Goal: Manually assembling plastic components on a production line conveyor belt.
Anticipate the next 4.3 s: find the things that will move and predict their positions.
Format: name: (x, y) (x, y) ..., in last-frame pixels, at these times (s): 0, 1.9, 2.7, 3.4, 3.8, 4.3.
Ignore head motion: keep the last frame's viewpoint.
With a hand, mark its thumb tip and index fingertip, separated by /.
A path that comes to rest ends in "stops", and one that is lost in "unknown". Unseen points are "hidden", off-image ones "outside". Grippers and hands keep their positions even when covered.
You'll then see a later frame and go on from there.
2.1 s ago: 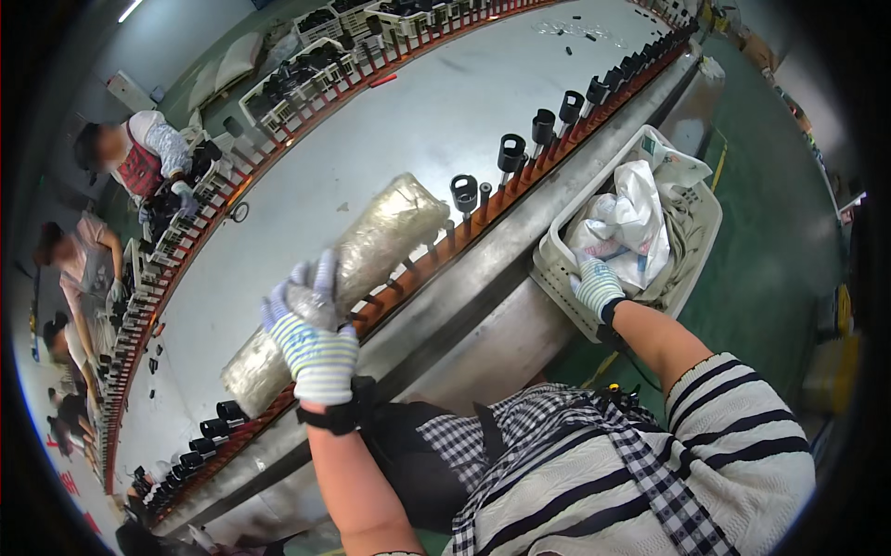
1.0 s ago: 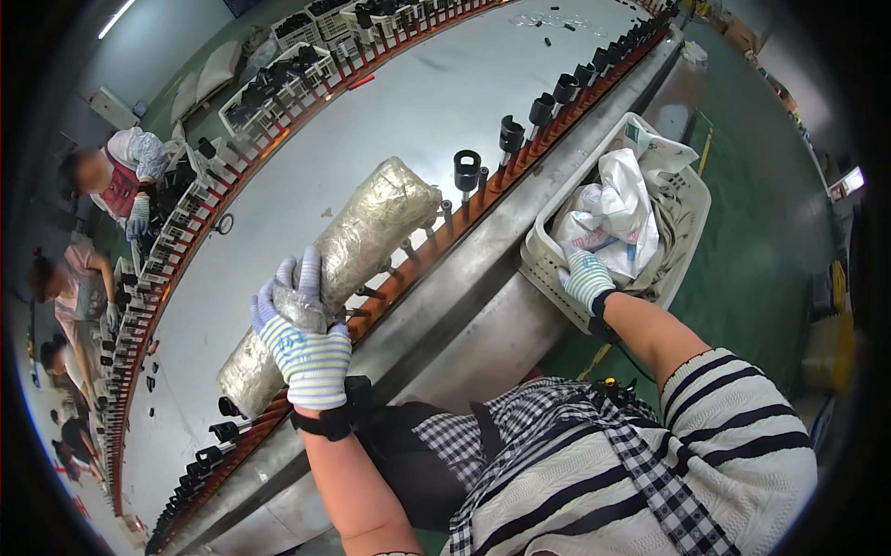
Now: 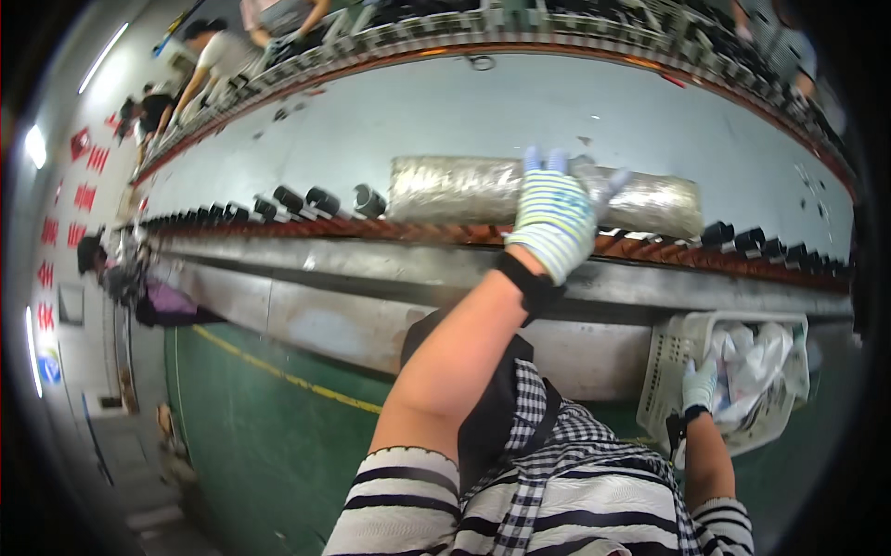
left hand: (584, 214)/(609, 174) (539, 220)/(584, 169) (541, 228)/(580, 168) (542, 225)/(582, 166) (542, 228)/(585, 171) (548, 219)/(590, 161)

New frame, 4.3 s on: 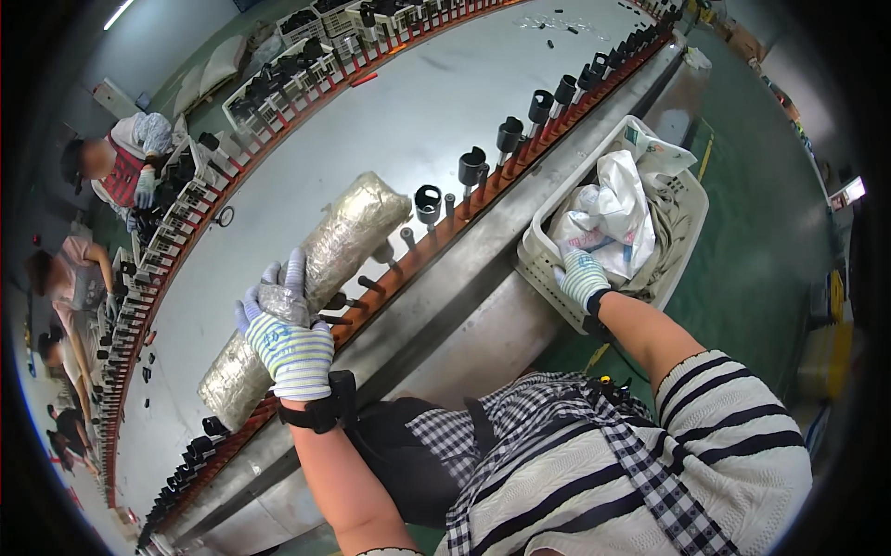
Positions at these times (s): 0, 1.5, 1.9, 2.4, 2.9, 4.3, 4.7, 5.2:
long tape-wrapped pressing block: (299, 293) (312, 309) (311, 304) (305, 305) (270, 316) (304, 317) (322, 329) (318, 338)
left hand: (318, 322)/(300, 256) (327, 338)/(310, 274) (324, 329)/(309, 263) (318, 334)/(300, 271) (293, 343)/(255, 287) (334, 339)/(305, 285) (349, 350)/(329, 294) (347, 337)/(331, 286)

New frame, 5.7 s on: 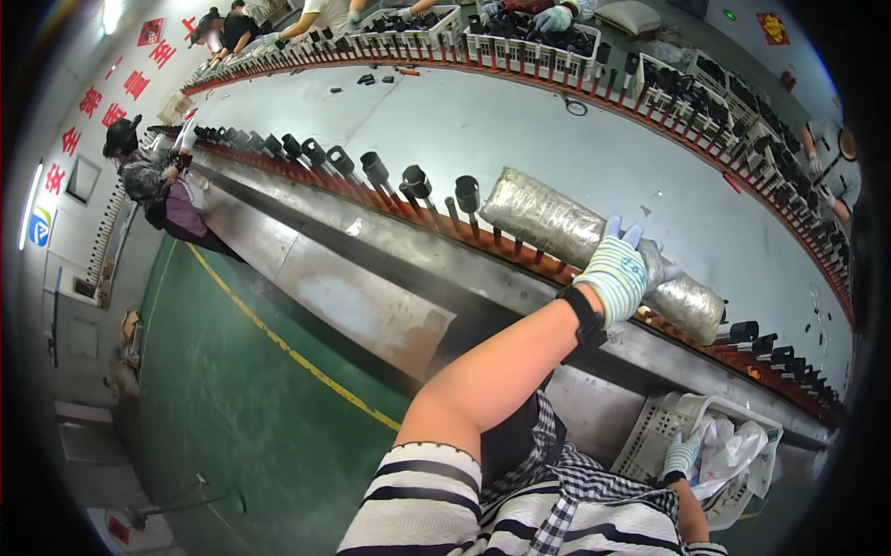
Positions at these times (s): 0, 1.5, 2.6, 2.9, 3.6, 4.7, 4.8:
long tape-wrapped pressing block: (610, 250) (620, 248) (632, 256) (639, 253) (656, 255) (648, 253) (652, 261)
left hand: (650, 281)/(676, 270) (602, 271)/(650, 234) (616, 280)/(658, 241) (618, 273)/(666, 234) (633, 277)/(677, 234) (633, 281)/(677, 242) (633, 279)/(681, 242)
right hand: (678, 437)/(703, 425) (668, 435)/(682, 427) stops

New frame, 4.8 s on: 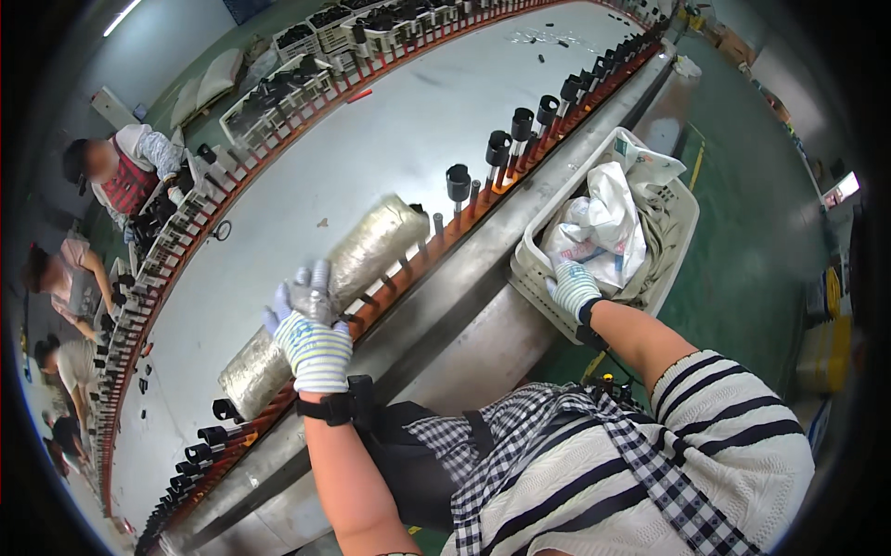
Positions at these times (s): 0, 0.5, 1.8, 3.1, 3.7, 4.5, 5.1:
long tape-wrapped pressing block: (322, 302) (322, 307) (317, 296) (338, 275) (348, 261) (265, 343) (219, 392)
left hand: (335, 323)/(315, 261) (341, 331)/(323, 269) (336, 322)/(316, 258) (360, 304)/(338, 237) (370, 273)/(356, 215) (291, 362)/(257, 338) (362, 407)/(367, 404)
right hand: (549, 279)/(551, 259) (551, 278)/(552, 259) (550, 282)/(552, 265) (550, 280)/(552, 261) (548, 280)/(549, 260) (378, 321)/(325, 285) (247, 405)/(198, 397)

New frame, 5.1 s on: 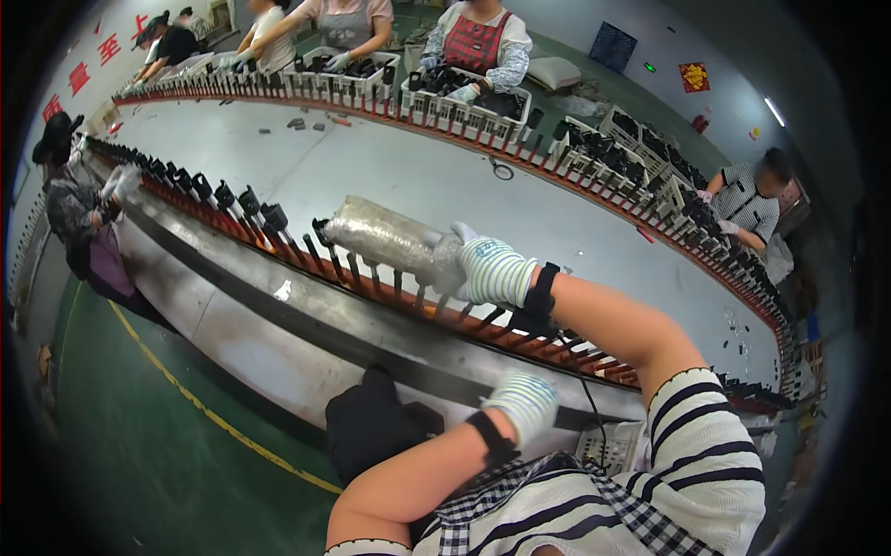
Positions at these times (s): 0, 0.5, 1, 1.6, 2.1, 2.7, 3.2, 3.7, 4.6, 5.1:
long tape-wrapped pressing block: (448, 261) (464, 232) (454, 225) (458, 234) (457, 227) (497, 213) (459, 226) (483, 225) (517, 241) (507, 243)
left hand: (541, 409)/(533, 409) (561, 424)/(557, 422) (562, 413)/(560, 404) (533, 388)/(535, 386) (525, 377)/(526, 379) (507, 360)/(510, 363) (506, 364)/(507, 362) (504, 382)/(509, 371) (513, 385)/(523, 372) (519, 377)/(520, 369)
right hand: (453, 298)/(423, 234) (476, 270)/(443, 207) (471, 265)/(440, 201) (472, 258)/(453, 208) (474, 255)/(446, 207) (498, 245)/(483, 199) (466, 245)/(455, 209) (485, 245)/(470, 213) (522, 264)/(506, 224) (510, 263)/(499, 225)

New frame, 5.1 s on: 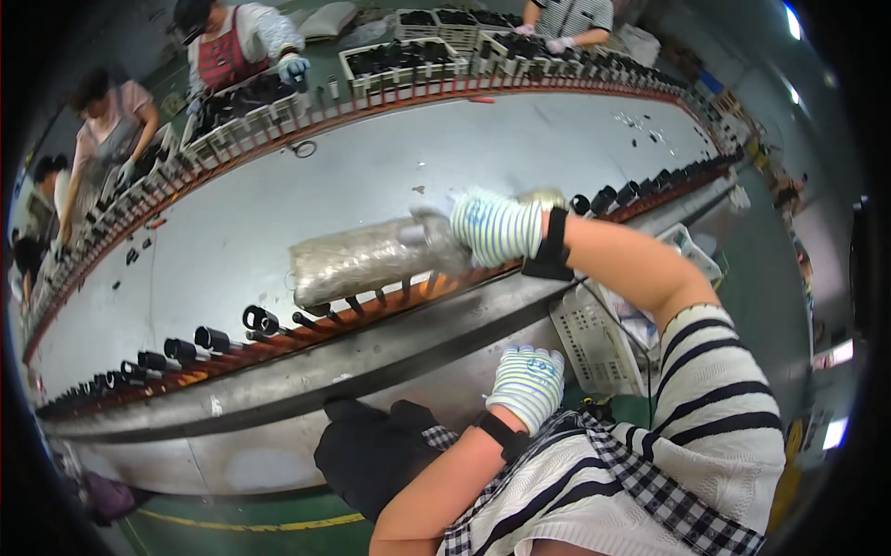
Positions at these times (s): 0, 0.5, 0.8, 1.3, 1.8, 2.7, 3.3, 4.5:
long tape-wrapped pressing block: (432, 245) (392, 252) (375, 226) (375, 226) (368, 232) (263, 279) (303, 255) (320, 238)
left hand: (558, 379)/(549, 365) (545, 371)/(543, 367) (539, 374)/(539, 367) (514, 362)/(512, 354) (431, 313)/(417, 295) (269, 315)/(271, 258) (305, 288)/(314, 229) (321, 271)/(335, 213)
right hand: (453, 267)/(402, 229) (429, 270)/(359, 244) (401, 263)/(342, 221) (402, 259)/(341, 223) (399, 252)/(352, 223) (369, 310)/(342, 297) (545, 329)/(542, 296) (549, 319)/(545, 298)

